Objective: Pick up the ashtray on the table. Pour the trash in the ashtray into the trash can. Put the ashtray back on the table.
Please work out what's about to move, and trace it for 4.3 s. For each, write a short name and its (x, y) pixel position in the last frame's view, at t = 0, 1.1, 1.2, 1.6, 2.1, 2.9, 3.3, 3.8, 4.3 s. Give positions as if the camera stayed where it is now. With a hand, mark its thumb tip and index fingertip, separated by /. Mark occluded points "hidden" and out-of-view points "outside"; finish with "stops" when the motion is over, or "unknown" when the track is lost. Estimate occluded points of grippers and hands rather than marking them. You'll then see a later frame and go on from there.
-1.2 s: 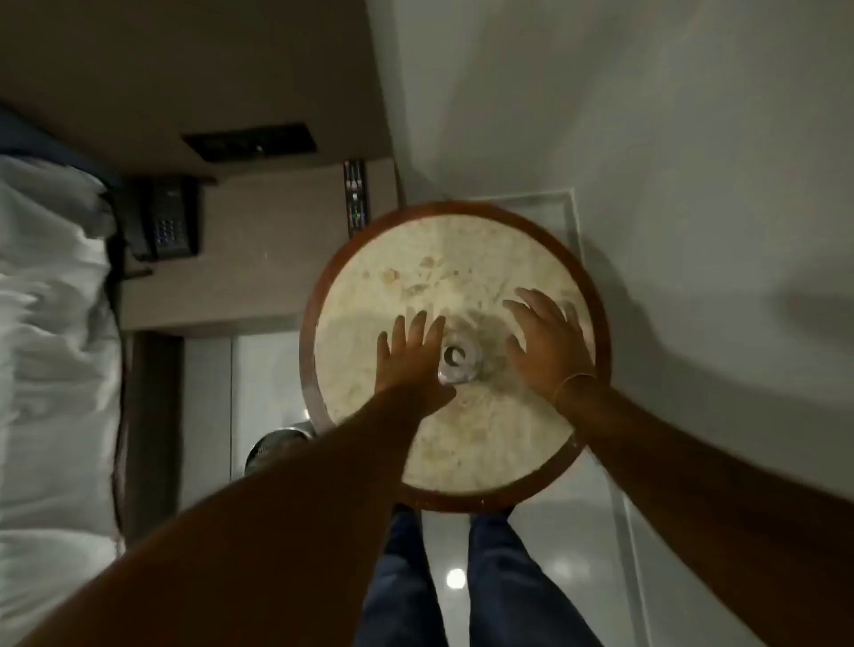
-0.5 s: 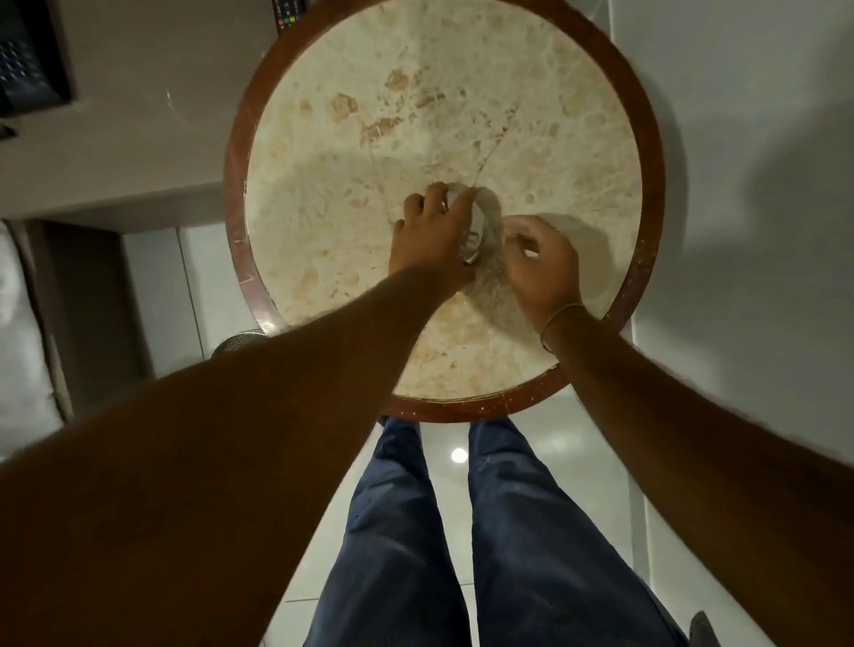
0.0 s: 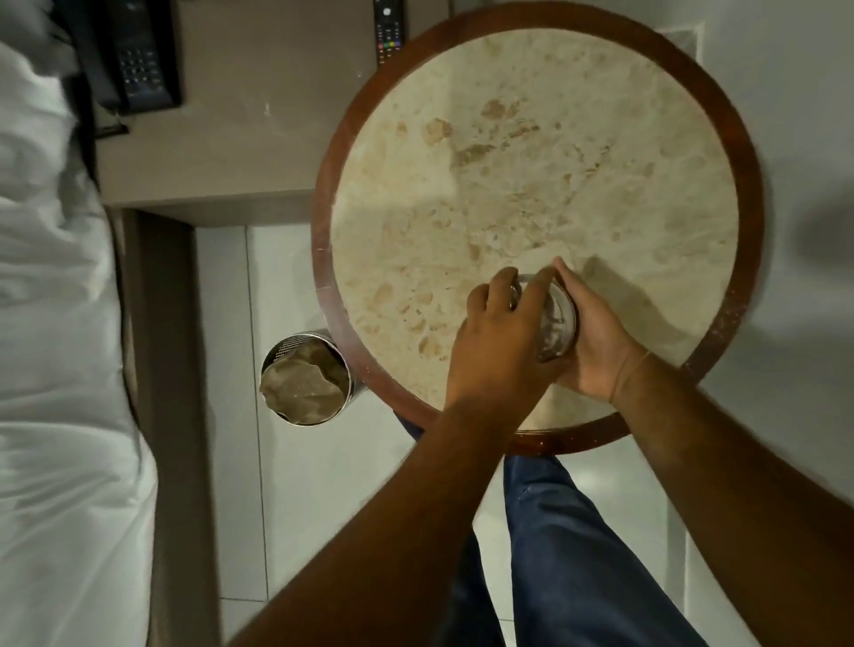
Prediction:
steel ashtray lid with hole: (542, 316) (282, 536) (281, 536) (303, 536) (306, 543) (301, 518) (269, 516) (246, 422) (426, 333)
steel ashtray bowl: (552, 320) (209, 384) (197, 398) (215, 385) (157, 407) (233, 413) (219, 397) (317, 380) (443, 327)
left hand: (563, 354)/(539, 265) (310, 529)/(249, 501) (306, 532)/(250, 505) (318, 526)/(273, 516) (320, 531)/(278, 526) (317, 510)/(272, 505) (287, 503)/(241, 504) (281, 428)/(213, 382) (473, 364)/(414, 272)
right hand: (549, 259)/(498, 290) (181, 398)/(197, 371) (167, 423)/(187, 369) (194, 398)/(208, 356) (140, 426)/(146, 371) (215, 429)/(233, 392) (208, 406)/(223, 382) (287, 363)/(296, 379) (430, 280)/(413, 296)

